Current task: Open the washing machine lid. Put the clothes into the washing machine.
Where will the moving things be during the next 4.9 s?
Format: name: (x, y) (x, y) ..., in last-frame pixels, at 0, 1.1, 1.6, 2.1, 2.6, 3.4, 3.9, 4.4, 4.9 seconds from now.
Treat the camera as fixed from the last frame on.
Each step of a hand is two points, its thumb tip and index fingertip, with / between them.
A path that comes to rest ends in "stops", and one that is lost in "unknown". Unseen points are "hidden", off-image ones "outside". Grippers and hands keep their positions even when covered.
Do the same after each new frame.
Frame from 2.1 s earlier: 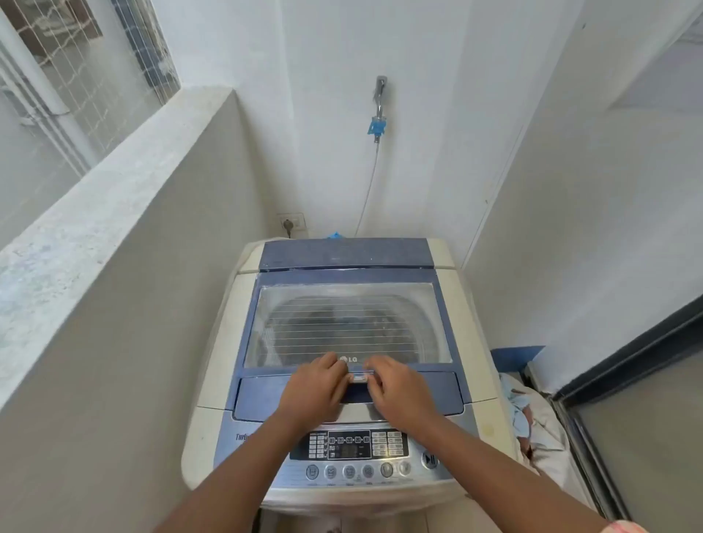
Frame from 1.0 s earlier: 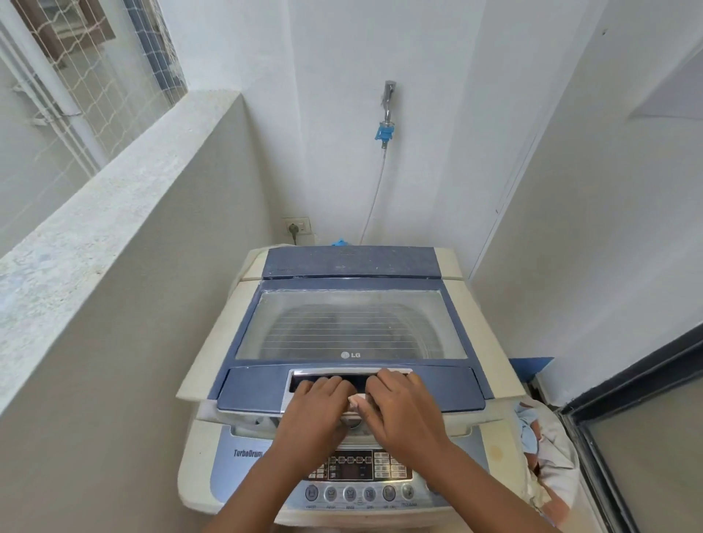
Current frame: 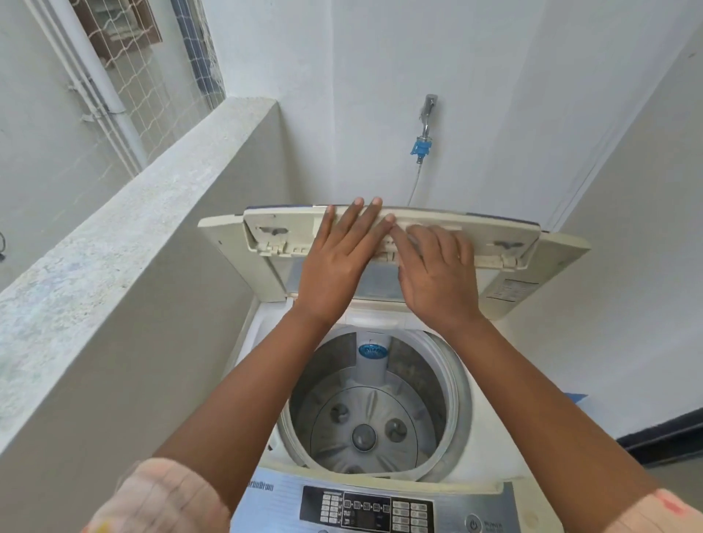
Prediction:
washing machine lid with glass window: (384, 266) (383, 243) (304, 219) stops
light blue garment: (554, 470) (554, 470) (554, 470) (554, 470) (554, 470) (554, 470) (554, 470) (554, 470) (522, 454)
left hand: (370, 240)/(381, 212) (394, 204)/(380, 150) (383, 295)/(367, 250) (371, 365)/(353, 329) (413, 405)/(389, 382) (579, 446)/(560, 427) (589, 485)/(570, 451) (567, 501)/(548, 472) (530, 515)/(517, 491)
right hand: (411, 253)/(402, 223) (400, 236)/(405, 171) (404, 294)/(393, 245) (422, 368)/(408, 324) (474, 448)/(469, 399) (650, 532)/(645, 483) (678, 510)/(666, 475) (576, 502)/(568, 477) (524, 516)/(515, 495)

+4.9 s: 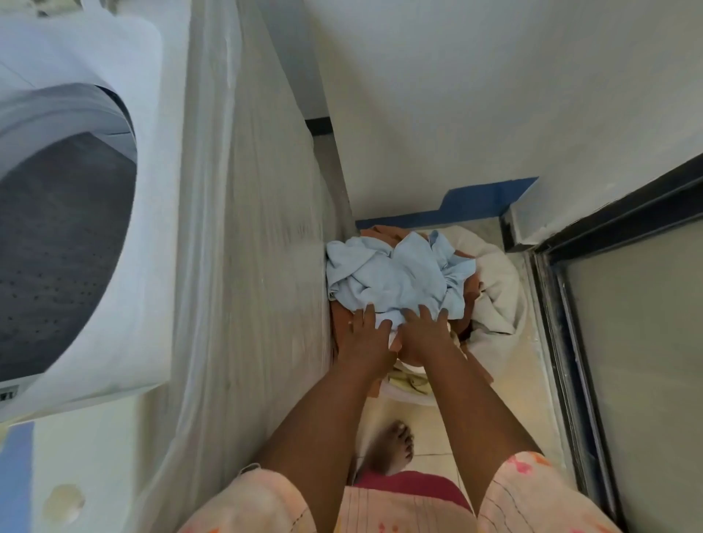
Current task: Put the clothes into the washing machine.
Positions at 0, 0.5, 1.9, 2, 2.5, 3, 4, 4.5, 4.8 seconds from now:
light blue garment: (400, 277) (398, 260) (435, 365) (457, 320) (604, 361) (581, 264) (692, 180) (582, 198) (566, 205)
left hand: (395, 349)/(388, 322) (427, 318)/(432, 250) unknown
right hand: (395, 348)/(395, 324) (428, 293)/(418, 269) unknown

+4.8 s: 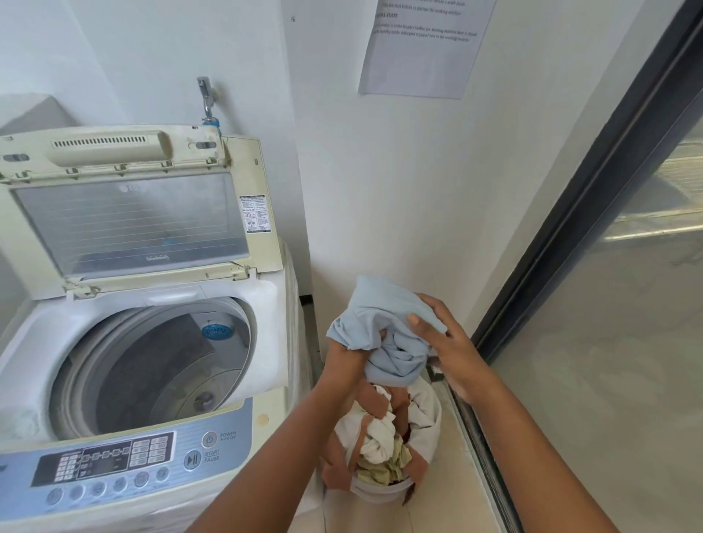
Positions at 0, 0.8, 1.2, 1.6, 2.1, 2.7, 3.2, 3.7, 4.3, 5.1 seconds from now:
light blue garment: (387, 327) (249, 327) (209, 355) (220, 379) (209, 418) (199, 419) stops
orange and cream cloth: (382, 409) (382, 409) (382, 409) (382, 409) (382, 409) (382, 409) (382, 409) (382, 409) (368, 391) (364, 362)
left hand: (376, 333)/(378, 325) (201, 318)/(192, 302) (142, 343)/(145, 327) (155, 371)/(158, 352) (155, 378)/(156, 371) (191, 352)/(200, 344) (317, 298)/(325, 296) (365, 390)/(360, 386) (348, 417)/(344, 401) (363, 385)/(358, 373)
right hand: (409, 316)/(408, 297) (232, 309)/(248, 312) (176, 336)/(201, 337) (181, 360)/(202, 358) (166, 373)/(178, 383) (197, 348)/(205, 346) (347, 317)/(342, 311) (378, 398)/(381, 393) (346, 428)/(341, 424) (355, 373)/(358, 380)

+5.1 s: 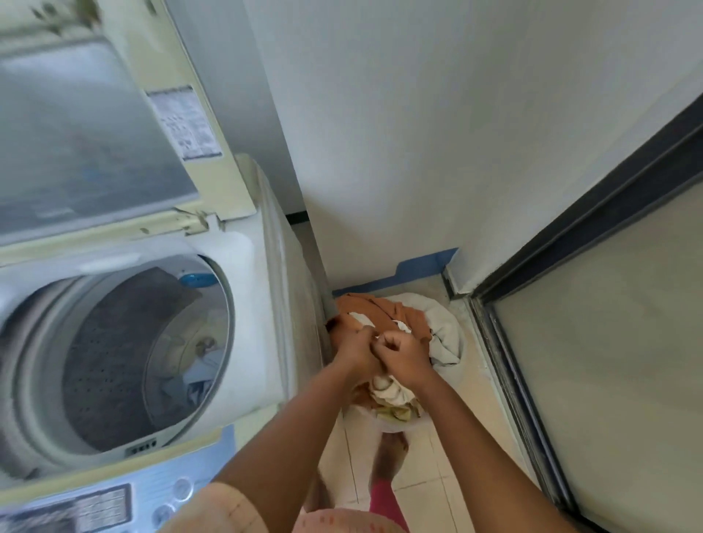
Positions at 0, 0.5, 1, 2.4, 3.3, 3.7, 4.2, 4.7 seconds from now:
orange and cream cloth: (384, 330) (346, 445) (351, 445) (354, 389) (400, 379) (384, 428) (399, 475) (405, 382)
left hand: (384, 358)/(375, 337) (400, 333)/(386, 306) (350, 261)/(359, 253) (366, 276)/(380, 236) (403, 276)/(376, 216) (391, 281)/(401, 242) (430, 358)/(360, 206) (445, 270)/(381, 146)
right hand: (373, 346)/(378, 359) (382, 304)/(390, 308) (356, 298)/(381, 221) (400, 316)/(419, 245) (493, 208)/(489, 198) (391, 317)/(392, 224) (468, 212)/(460, 221) (499, 192)/(476, 173)

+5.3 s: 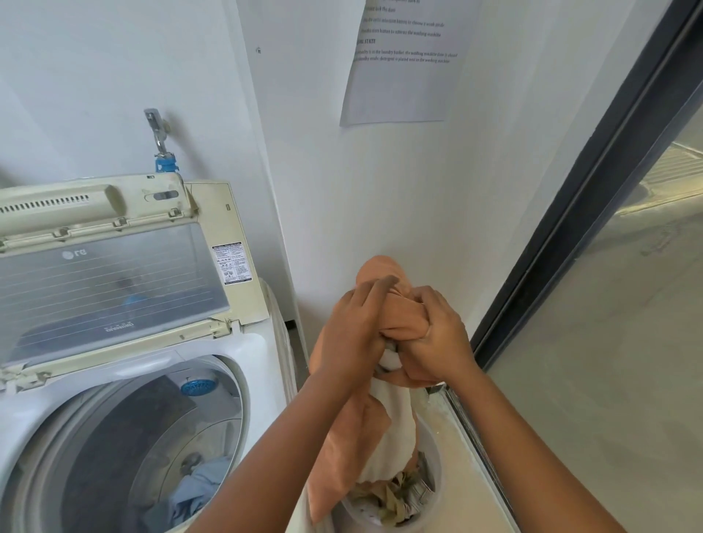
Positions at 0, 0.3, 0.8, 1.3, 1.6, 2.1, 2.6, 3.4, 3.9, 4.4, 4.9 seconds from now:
orange and cream cloth: (379, 363) (386, 344) (386, 316) (372, 335) (365, 351) (378, 328) (386, 300) (406, 299) (413, 298) (398, 318) (401, 315)
left hand: (376, 322)/(393, 278) (397, 367)/(337, 281) (386, 338)/(344, 294) (358, 332)/(355, 283) (365, 325)/(355, 287) (372, 353)/(318, 298) (368, 319)/(349, 305) (390, 370)/(361, 322) (390, 331)/(372, 308) (375, 316)/(358, 290) (391, 294)/(377, 292)
right hand: (394, 327)/(404, 299) (437, 296)/(447, 289) (409, 295)/(402, 297) (415, 374)/(394, 256) (373, 347)/(378, 283) (419, 293)/(433, 269) (414, 294)/(399, 292) (444, 283)/(429, 282) (452, 286)/(413, 297) (433, 321)/(444, 317) (381, 327)/(407, 309)

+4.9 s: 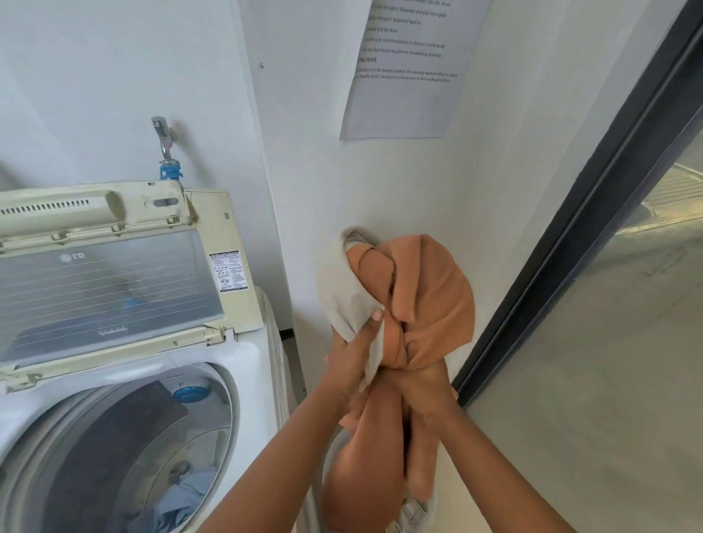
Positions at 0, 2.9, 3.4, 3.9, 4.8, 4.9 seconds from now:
orange and cream cloth: (393, 330) hidden (71, 397) (84, 446) (137, 474) (142, 473)

